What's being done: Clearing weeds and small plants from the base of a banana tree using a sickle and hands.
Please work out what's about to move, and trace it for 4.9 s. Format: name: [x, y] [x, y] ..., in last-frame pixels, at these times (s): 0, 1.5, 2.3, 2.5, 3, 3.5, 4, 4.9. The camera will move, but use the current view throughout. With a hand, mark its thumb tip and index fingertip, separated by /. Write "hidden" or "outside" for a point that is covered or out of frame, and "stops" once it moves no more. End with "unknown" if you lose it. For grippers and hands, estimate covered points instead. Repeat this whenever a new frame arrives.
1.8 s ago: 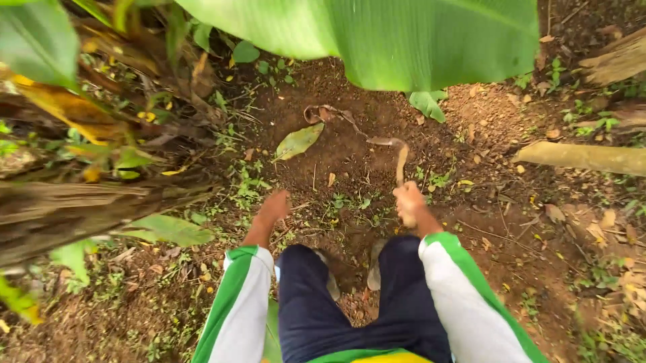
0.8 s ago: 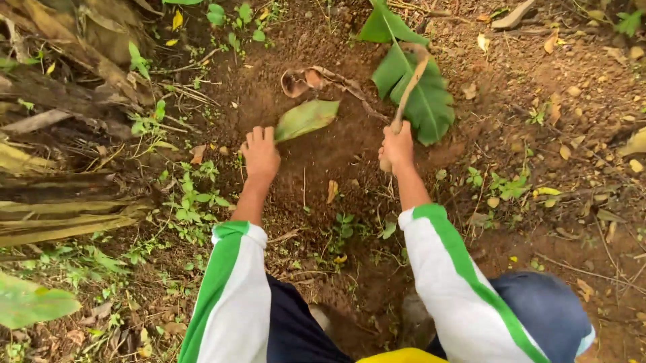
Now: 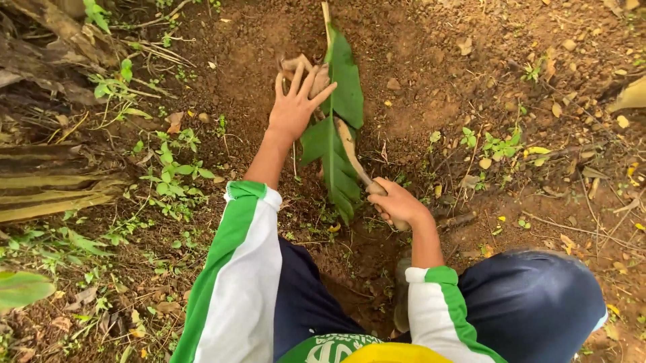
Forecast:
sickle with wooden handle: [350, 151] [291, 145] [279, 172] [276, 174] [278, 181] [340, 116] [337, 132] [252, 166]
torn green banana leaf piece: [337, 126] [193, 269] [148, 353] stops
left hand: [291, 106]/[336, 81] [131, 289]/[127, 291] [213, 130]/[202, 111] [213, 136]/[210, 121] [264, 108]/[265, 99] [209, 165]/[213, 148] [190, 176]/[182, 156] [192, 200]/[168, 163]
right hand: [370, 197]/[365, 187] [296, 186]/[296, 193] [280, 205]/[287, 221] [278, 209]/[284, 225] [274, 214]/[275, 226] [321, 145]/[320, 151] [318, 163]/[308, 173] [250, 199]/[255, 210]

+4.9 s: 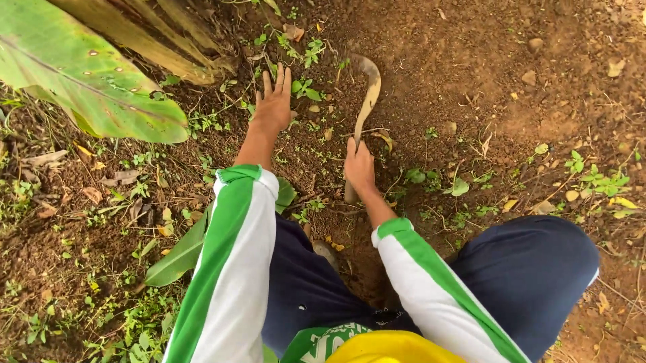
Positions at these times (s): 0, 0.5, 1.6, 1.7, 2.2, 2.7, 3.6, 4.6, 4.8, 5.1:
sickle with wooden handle: [367, 103] [363, 114] [339, 84] [337, 83] [324, 84] [319, 105] [305, 33] [296, 61] [292, 44] [303, 104]
clump of leafy green weeds: [305, 89] [305, 89] [305, 89] [305, 89] [305, 89] [305, 89] [280, 85] [277, 87] [276, 85] [283, 95]
left hand: [292, 115]/[287, 66] [268, 114]/[287, 65] [260, 117]/[273, 73] [260, 118]/[273, 74] [263, 108]/[257, 77] [256, 108]/[248, 80] [268, 86]/[260, 76] [262, 96]/[266, 84] [264, 100]/[269, 87] [266, 106]/[270, 92]
right hand: [351, 137]/[348, 150] [348, 149]/[345, 163] [326, 122]/[325, 139] [325, 123]/[322, 139] [312, 123]/[311, 137] [311, 141]/[313, 152] [299, 74]/[298, 89] [288, 93]/[286, 113] [287, 82]/[284, 102] [308, 140]/[299, 153]

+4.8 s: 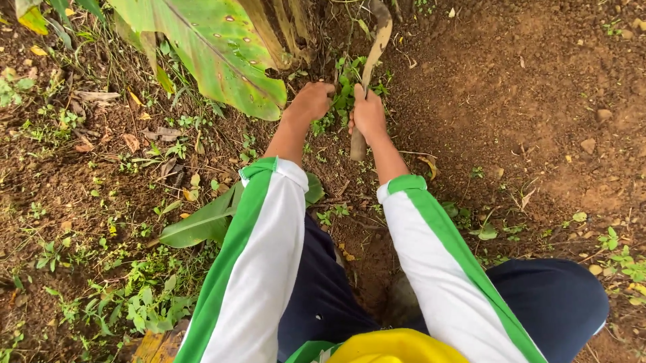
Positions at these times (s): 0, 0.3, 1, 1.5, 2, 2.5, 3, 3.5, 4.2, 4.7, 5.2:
sickle with wooden handle: [374, 54] [365, 113] [383, 49] [374, 52] [384, 109] [372, 127] [369, 141] [381, 113] [376, 117] [375, 121] [360, 124]
clump of leafy green weeds: [345, 89] [346, 100] [345, 92] [344, 94] [356, 101] [342, 109] [339, 119] hidden hidden hidden hidden
left hand: [326, 99]/[333, 87] [325, 104]/[331, 92] [323, 105]/[330, 91] [324, 118]/[321, 120] [335, 124]/[332, 108] [324, 121]/[315, 130] [339, 96]/[332, 72] [322, 118]/[318, 128] [315, 117]/[314, 125] [300, 127]/[297, 134] [304, 87]/[294, 76]
right hand: [358, 89]/[348, 106] [359, 148]/[346, 158] [372, 83]/[366, 97] [358, 89]/[351, 105] [367, 141]/[367, 148] [359, 161]/[368, 162] [354, 170]/[353, 181] [363, 148]/[372, 148] [362, 147]/[366, 153] [358, 155]/[358, 167] [349, 157]/[350, 168]

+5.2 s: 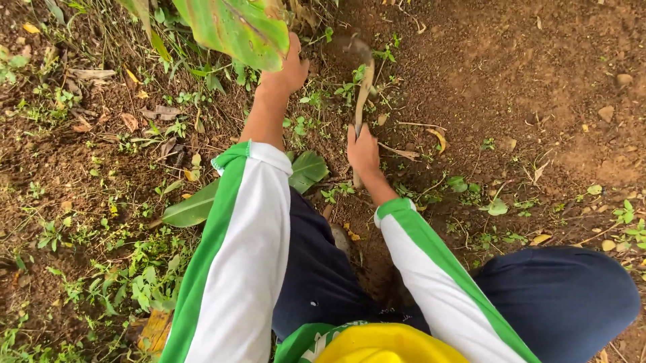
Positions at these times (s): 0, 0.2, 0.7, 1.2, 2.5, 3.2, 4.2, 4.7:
sickle with wooden handle: [363, 93] [356, 113] [366, 112] [377, 117] [410, 80] [402, 99] [397, 121] [382, 138]
left hand: [304, 51]/[294, 40] [294, 72]/[286, 77] [282, 84]/[281, 76] [293, 83]/[298, 72] [337, 78]/[338, 65] [337, 78]/[338, 65] [324, 81]/[333, 67] [318, 111]/[330, 81]
right hand: [351, 128]/[353, 141] [348, 144]/[351, 154] [355, 146]/[364, 149] [363, 145]/[366, 157] [387, 114]/[379, 121] [382, 131]/[373, 143] [378, 151]/[374, 163] [373, 168]/[371, 176]

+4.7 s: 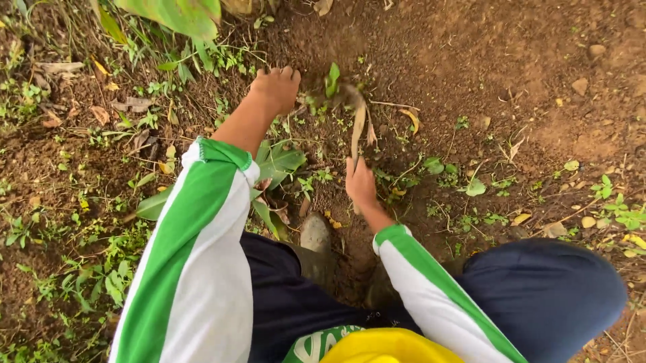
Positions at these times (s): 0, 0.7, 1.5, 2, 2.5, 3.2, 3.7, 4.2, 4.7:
sickle with wooden handle: [358, 123] [381, 112] [381, 124] [429, 94] [387, 130] [362, 119] [341, 103] [327, 89] [334, 90]
left hand: [289, 96]/[300, 65] [302, 100]/[320, 66] [297, 105]/[317, 75] [306, 101]/[324, 73] [304, 98]/[327, 71] [288, 99]/[305, 74] [272, 117]/[279, 98] [252, 130]/[259, 122] [260, 122]/[264, 117]
right hand: [351, 154]/[350, 163] [363, 141]/[358, 154] [363, 155]/[363, 163] [397, 121]/[389, 134] [368, 160]/[365, 171] [351, 153]/[352, 159] [334, 141]/[342, 147] [324, 128]/[334, 133] [331, 127]/[338, 137]

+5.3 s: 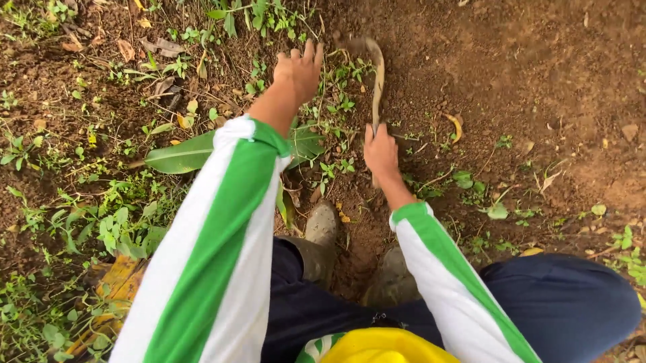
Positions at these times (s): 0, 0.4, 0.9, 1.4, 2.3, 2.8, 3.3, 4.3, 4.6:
sickle with wooden handle: [378, 88] [378, 82] [387, 73] [388, 86] [394, 103] [402, 100] [399, 91] [386, 91] [374, 99]
left hand: [313, 80]/[325, 47] [350, 88]/[329, 70] [340, 91]/[325, 72] [337, 89]/[341, 69] [322, 100]/[322, 91] [366, 85]/[359, 63] [363, 75]/[366, 72] [329, 96]/[320, 78] [317, 98]/[315, 93]
right hand: [369, 130]/[370, 140] [373, 123]/[379, 135] [380, 115]/[387, 125] [390, 125]/[398, 134] [387, 141]/[393, 146] [392, 138]/[397, 151] [391, 131]/[398, 144] [375, 128]/[382, 130] [366, 135]/[372, 138]

